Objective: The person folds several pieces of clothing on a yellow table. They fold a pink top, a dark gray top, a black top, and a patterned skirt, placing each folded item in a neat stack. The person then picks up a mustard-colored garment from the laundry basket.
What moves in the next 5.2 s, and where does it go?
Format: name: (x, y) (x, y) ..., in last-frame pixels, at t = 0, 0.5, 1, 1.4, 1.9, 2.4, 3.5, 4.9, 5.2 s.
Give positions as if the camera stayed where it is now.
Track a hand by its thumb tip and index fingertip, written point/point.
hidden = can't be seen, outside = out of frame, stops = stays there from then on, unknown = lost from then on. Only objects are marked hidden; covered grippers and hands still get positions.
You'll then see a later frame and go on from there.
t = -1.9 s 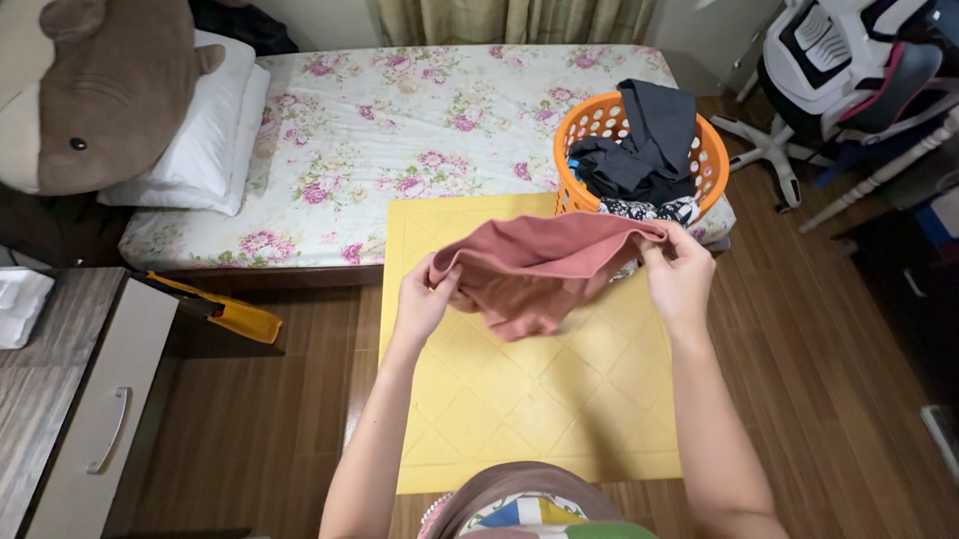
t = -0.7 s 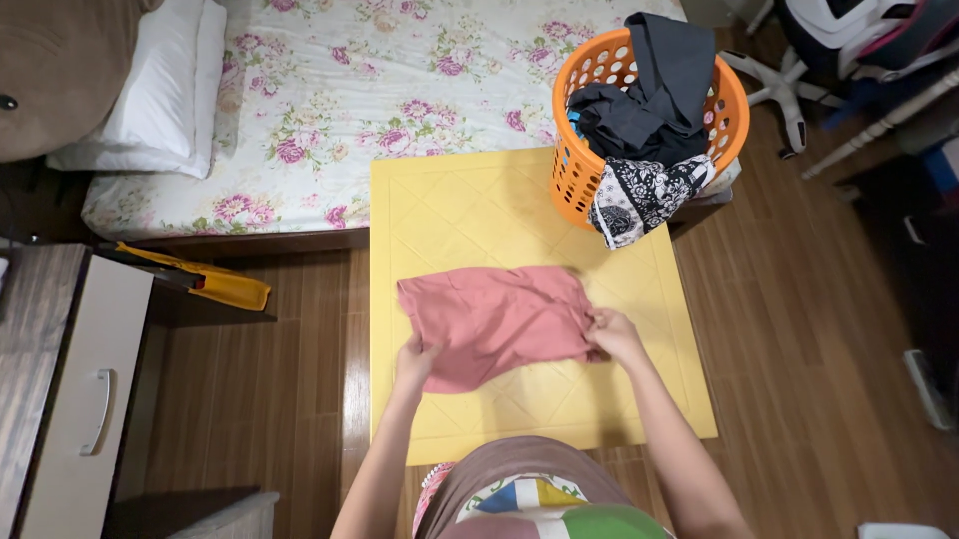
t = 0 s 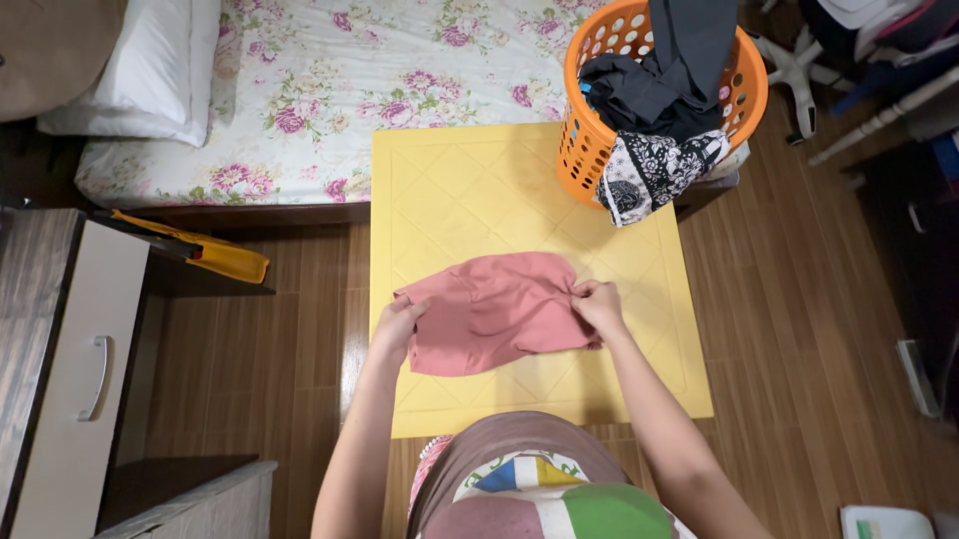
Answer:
pink shorts: (498, 310) (506, 244) (532, 229) (530, 227) (507, 293) (514, 302) (507, 310) stops
left hand: (427, 300)/(432, 299) (367, 214)/(376, 205) (367, 211)/(380, 204) (388, 185)/(397, 177) (417, 357)/(410, 356) (459, 328)/(445, 277) (448, 255)/(445, 231) (426, 383)/(427, 348) (422, 412)/(428, 375)
right hand: (573, 299)/(575, 291) (664, 189)/(682, 175) (721, 176)/(737, 165) (722, 165)/(745, 145) (613, 386)/(608, 363) (601, 275)/(615, 257) (550, 233)/(555, 209) (595, 379)/(579, 351) (610, 427)/(597, 390)

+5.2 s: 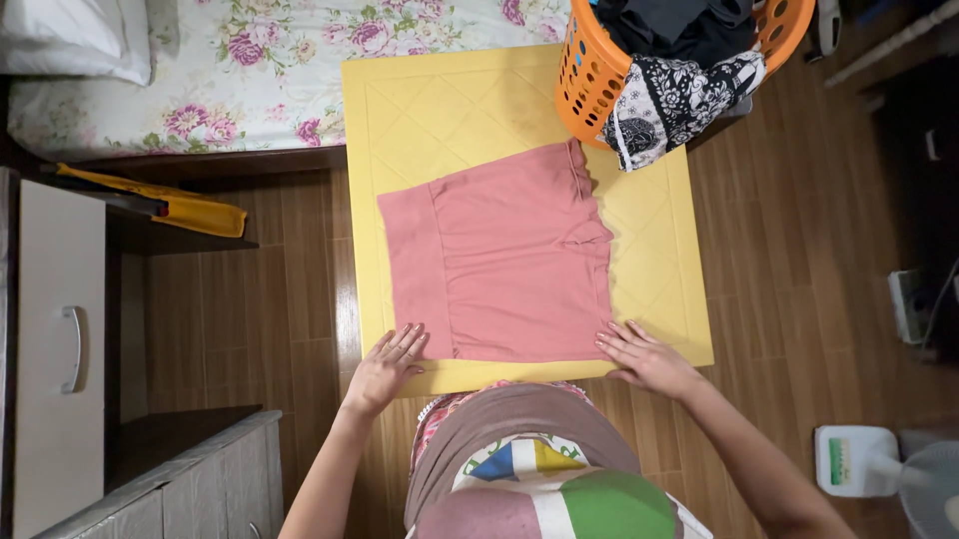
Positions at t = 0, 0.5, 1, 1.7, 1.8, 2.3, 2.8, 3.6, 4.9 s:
pink shorts: (501, 259) (503, 265) (506, 252) (494, 241) (496, 240) (493, 244) (488, 241) (493, 246) (493, 256)
left hand: (421, 370)/(424, 333) (415, 363)/(427, 343) (398, 286)/(400, 284) (392, 245)/(376, 237) (392, 243)/(378, 239) (390, 249)/(376, 242) (440, 255)/(424, 219) (392, 253)/(398, 244) (475, 344)/(479, 330)
right hand: (609, 377)/(597, 341) (625, 357)/(609, 349) (632, 231)/(630, 218) (581, 191)/(587, 181) (580, 194)/(588, 183) (578, 199)/(580, 183) (517, 226)/(515, 194) (504, 244)/(525, 214) (558, 322)/(540, 313)

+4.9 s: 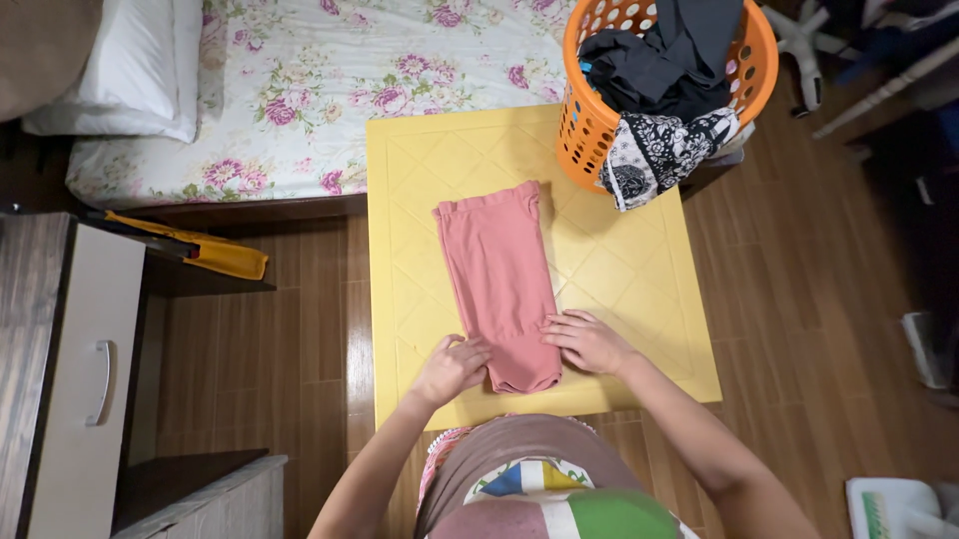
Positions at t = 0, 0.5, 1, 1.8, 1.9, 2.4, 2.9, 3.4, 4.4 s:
pink shorts: (499, 284) (498, 266) (489, 266) (489, 266) (489, 269) (476, 238) (426, 156) (420, 157) (428, 172)
left hand: (482, 369)/(486, 355) (457, 271)/(460, 271) (453, 271)/(450, 277) (450, 281)/(436, 280) (452, 277)/(439, 276) (436, 243)/(441, 227) (389, 167)/(386, 137) (416, 186)/(408, 161) (467, 262)/(447, 230)
right hand: (563, 348)/(545, 339) (545, 257)/(540, 256) (521, 261)/(526, 257) (528, 264)/(551, 256) (526, 264)/(545, 262) (508, 230)/(525, 214) (460, 156)/(477, 132) (456, 175)/(449, 144) (518, 161)/(521, 119)

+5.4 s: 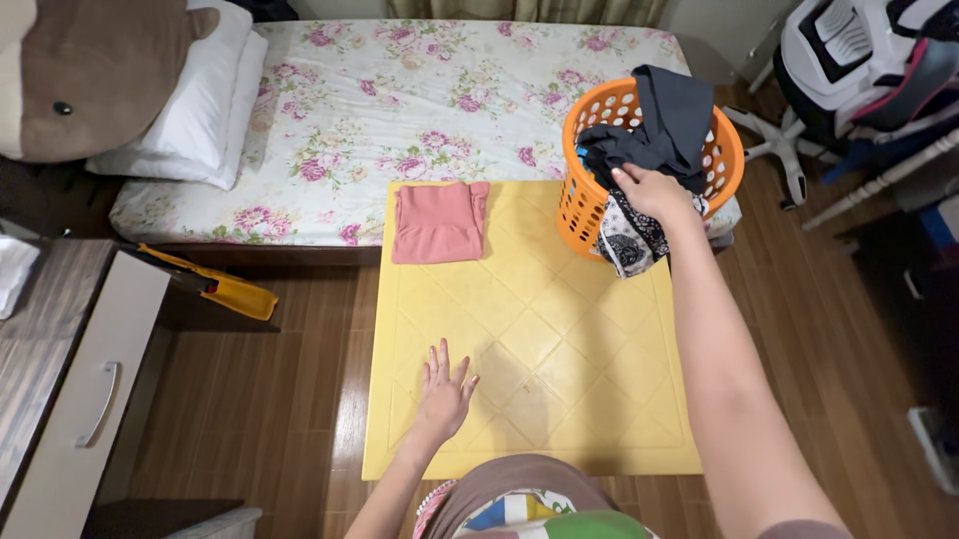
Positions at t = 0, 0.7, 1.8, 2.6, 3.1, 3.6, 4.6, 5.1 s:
dark gray shorts: (656, 132) (652, 104) (538, 307) (532, 347) (530, 351) (528, 360) (518, 253) (614, 302)
left hand: (475, 378)/(464, 357) (502, 335)/(497, 313) (503, 330)/(498, 296) (430, 385)/(459, 352) (460, 363)/(440, 361) (436, 421)/(432, 417) (416, 263)/(412, 255) (553, 386)/(547, 331)
right hand: (620, 170)/(627, 169) (730, 44)/(708, 33) (698, 220)/(676, 194) (602, 419)/(591, 383) (602, 338)/(616, 323) (609, 368)/(623, 357) (630, 243)/(634, 237) (689, 190)/(706, 179)

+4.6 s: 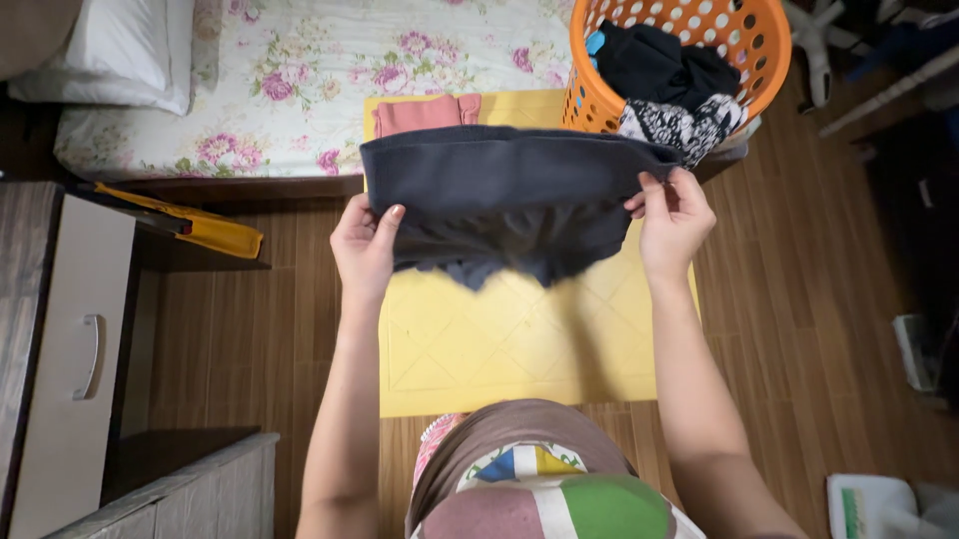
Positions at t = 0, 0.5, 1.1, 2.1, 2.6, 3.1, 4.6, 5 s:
dark gray shorts: (512, 195) (623, 250) (504, 287) (519, 296) (512, 283) (513, 279) (509, 290) (508, 296)
left hand: (396, 211)/(391, 202) (554, 341)/(547, 282) (437, 378)/(424, 361) (451, 305)/(456, 275) (440, 275)/(439, 235) (457, 360)/(460, 312) (456, 378)/(456, 321) (457, 327)/(448, 278)
right hand: (641, 178)/(645, 171) (720, 113)/(744, 98) (511, 216)/(505, 183) (583, 267)/(589, 248) (597, 209)/(595, 187) (608, 303)/(622, 292) (561, 221)/(568, 197) (565, 334)/(569, 293)

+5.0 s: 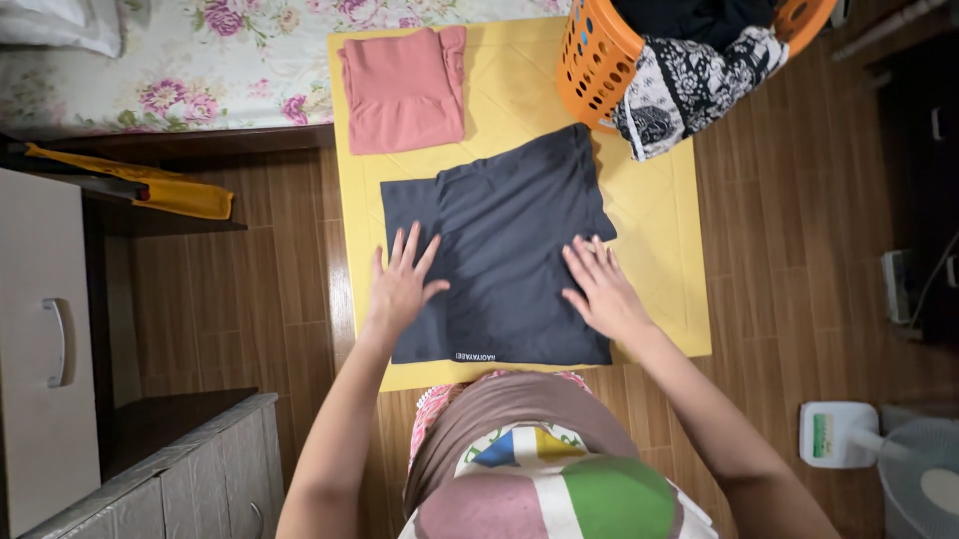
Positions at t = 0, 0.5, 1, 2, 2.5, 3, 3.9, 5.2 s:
dark gray shorts: (502, 255) (505, 253) (508, 249) (504, 260) (501, 231) (494, 220) (496, 226) (482, 256)
left hand: (449, 285)/(436, 234) (436, 302)/(429, 273) (412, 352)/(414, 344) (408, 355)/(409, 342) (392, 227)/(390, 229) (386, 226)/(375, 222) (395, 275)/(386, 275) (436, 283)/(421, 253)
right hand: (563, 291)/(567, 248) (591, 358)/(589, 324) (615, 362)/(607, 350) (644, 316)/(635, 313) (580, 183)/(580, 181) (577, 161)/(590, 158) (578, 274)/(588, 263) (541, 255)/(541, 222)

